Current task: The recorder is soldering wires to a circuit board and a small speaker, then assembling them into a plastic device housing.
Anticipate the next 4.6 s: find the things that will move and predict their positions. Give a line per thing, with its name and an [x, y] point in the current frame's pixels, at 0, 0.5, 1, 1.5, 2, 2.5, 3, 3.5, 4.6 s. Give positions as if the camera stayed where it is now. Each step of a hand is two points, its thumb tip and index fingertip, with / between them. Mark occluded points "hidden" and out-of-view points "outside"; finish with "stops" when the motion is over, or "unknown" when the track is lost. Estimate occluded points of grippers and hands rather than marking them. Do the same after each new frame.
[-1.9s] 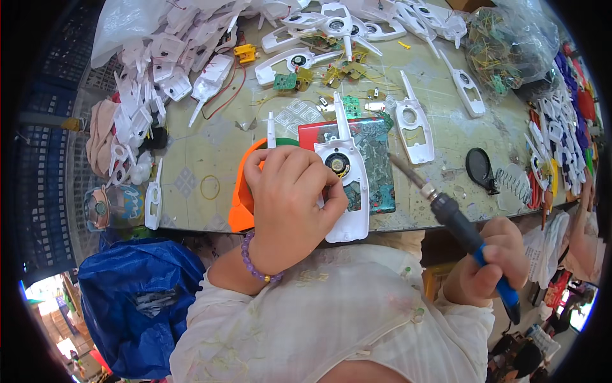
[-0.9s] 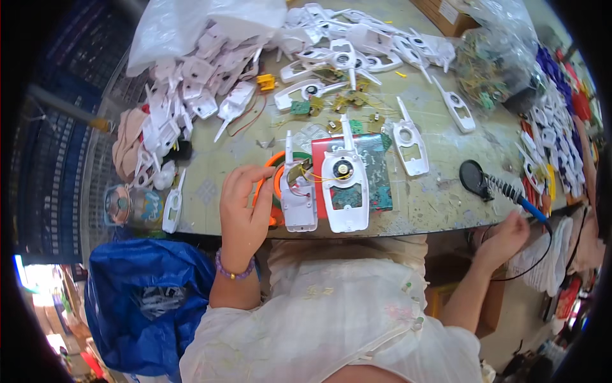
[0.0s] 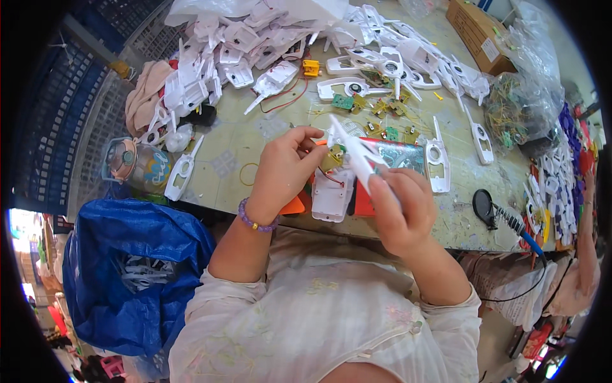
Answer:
white front housing with speaker: [361, 161] [368, 155] [371, 166] [327, 181] [341, 189] [122, 271] hidden hidden hidden
white back housing with red wires: [332, 187] [337, 197] [335, 192] [322, 194] [325, 202] [123, 285] hidden hidden hidden
white back housing with red wires: [275, 79] [275, 79] [275, 79] [275, 79] [275, 79] [275, 79] [275, 79] [274, 79] [322, 187]
white front housing with speaker: [481, 140] [481, 140] [481, 140] [481, 140] [481, 140] [481, 140] [481, 140] [481, 140] [473, 123]
left hand: [323, 149]/[317, 138] [328, 168]/[319, 153] [345, 145]/[347, 146] [309, 138]/[316, 132] [325, 158]/[327, 151] [113, 262]/[109, 256] [155, 267]/[154, 266] [257, 108]/[250, 95] [309, 182]/[346, 169]
right hand: [371, 192]/[365, 184] [374, 195]/[368, 182] [384, 202]/[378, 192] [336, 229]/[320, 221] [330, 240]/[323, 229] [332, 278]/[328, 277] [339, 279]/[329, 273] [381, 264]/[381, 263] [468, 144]/[469, 132]

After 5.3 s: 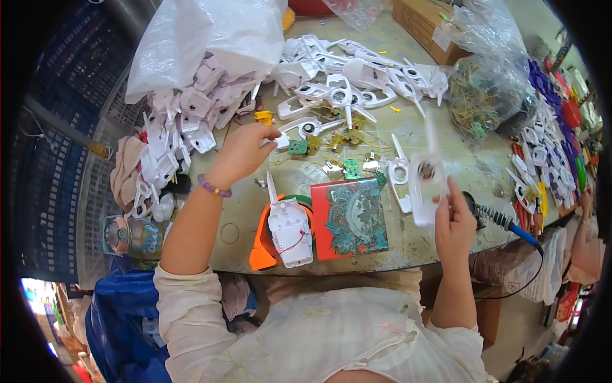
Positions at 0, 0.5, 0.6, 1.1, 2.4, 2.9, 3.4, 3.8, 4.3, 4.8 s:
white front housing with speaker: [427, 182] [408, 204] stops
green circuit board with yellow wires: [298, 147] [299, 151] [300, 154] [297, 153] [357, 175] [356, 189] [371, 187] [349, 210] [347, 221] [344, 226]
left hand: [276, 145]/[280, 134] [312, 150]/[311, 136] [309, 157]/[308, 141] [307, 145]/[304, 137] [339, 179]/[338, 168] [341, 186]/[342, 175] [336, 186]/[335, 173] [273, 259]/[263, 257] [312, 232]/[306, 227] [314, 227]/[311, 217]
right hand: [441, 203]/[447, 180] [424, 217]/[429, 205] [426, 219]/[431, 206] [430, 219]/[436, 206] [357, 207]/[353, 193] [377, 151]/[379, 130] [379, 192]/[386, 175] [364, 205]/[362, 188] [365, 225]/[365, 212] [326, 227]/[328, 217]

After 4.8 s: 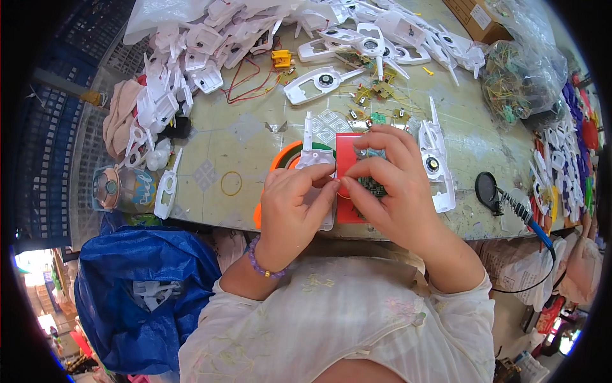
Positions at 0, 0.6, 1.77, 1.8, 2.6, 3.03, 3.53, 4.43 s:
blue and black soldering iron: [524, 214] [524, 214] [524, 214] [524, 214] [526, 218] [552, 248] [467, 264] [434, 252]
green circuit board with yellow wires: [369, 187] [370, 180] [370, 173] [371, 173] [368, 176] [365, 176] [371, 180] [370, 180]
left hand: [334, 185]/[332, 173] [333, 186]/[333, 173] [350, 201]/[350, 193] [351, 199]/[352, 192] [351, 198]/[353, 193] [349, 199]/[350, 195] [352, 205]/[355, 197] [353, 207]/[355, 198]
right hand: [350, 186]/[354, 174] [363, 205]/[368, 197] [380, 182]/[385, 151] [380, 182]/[384, 151] [538, 235]/[539, 237] [564, 271]/[563, 273] [498, 308]/[494, 286] [456, 302]/[458, 274]

